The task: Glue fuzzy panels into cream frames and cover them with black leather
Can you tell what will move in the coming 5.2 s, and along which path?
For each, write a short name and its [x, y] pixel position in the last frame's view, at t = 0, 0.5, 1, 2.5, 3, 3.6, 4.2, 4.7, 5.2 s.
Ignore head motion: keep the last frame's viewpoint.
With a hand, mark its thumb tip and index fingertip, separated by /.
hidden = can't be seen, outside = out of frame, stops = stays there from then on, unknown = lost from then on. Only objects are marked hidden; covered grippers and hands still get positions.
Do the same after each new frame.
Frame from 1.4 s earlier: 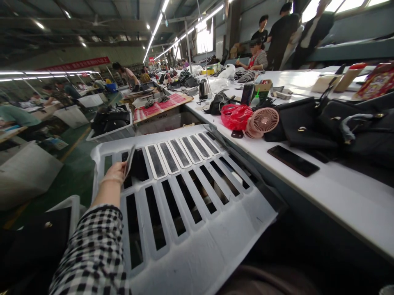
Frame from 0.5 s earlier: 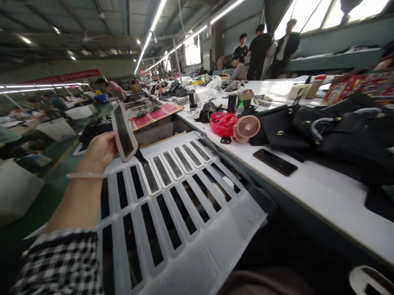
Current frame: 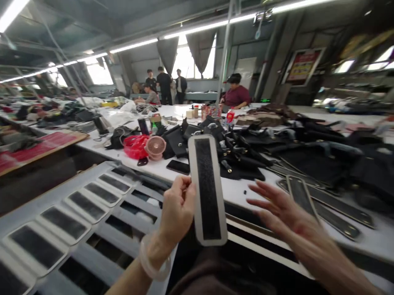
cream panel with dark fuzzy strip: [207, 190] [286, 186] [291, 205] [253, 235] [253, 236] [260, 235] [261, 237] [264, 239] [266, 241]
black leather bag with cream frame: [255, 250] [255, 201] [256, 214] [235, 252] [233, 255] [234, 256] [241, 265] [240, 264] [237, 265]
left hand: [194, 184]/[194, 187] [274, 229]/[285, 203] [199, 213]/[199, 216] unknown

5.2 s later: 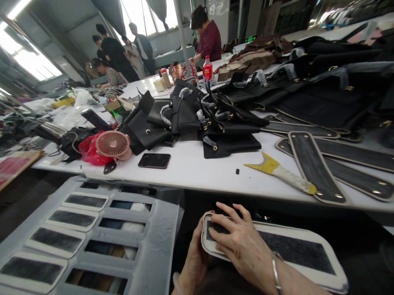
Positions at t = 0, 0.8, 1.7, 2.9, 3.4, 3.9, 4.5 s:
cream panel with dark fuzzy strip: [271, 245] [274, 246] [272, 243] [269, 243] [265, 246] [256, 245] [248, 239]
black leather bag with cream frame: [237, 277] [243, 276] [288, 285] [287, 280] outside outside [290, 292]
left hand: [199, 226]/[208, 216] [203, 224]/[209, 215] [265, 269]/[293, 255] outside/[345, 272] outside/[356, 280] outside/[358, 285] outside/[344, 268]
right hand: [222, 243]/[206, 236] [224, 245]/[208, 236] [295, 227]/[282, 236] [289, 225]/[281, 228] unknown

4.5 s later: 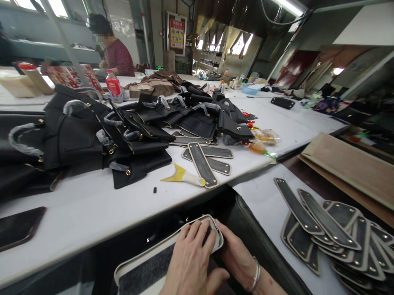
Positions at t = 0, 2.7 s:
cream panel with dark fuzzy strip: [167, 261] [178, 255]
black leather bag with cream frame: [200, 284] [200, 271]
left hand: [228, 277]/[221, 231] [191, 228]/[200, 222]

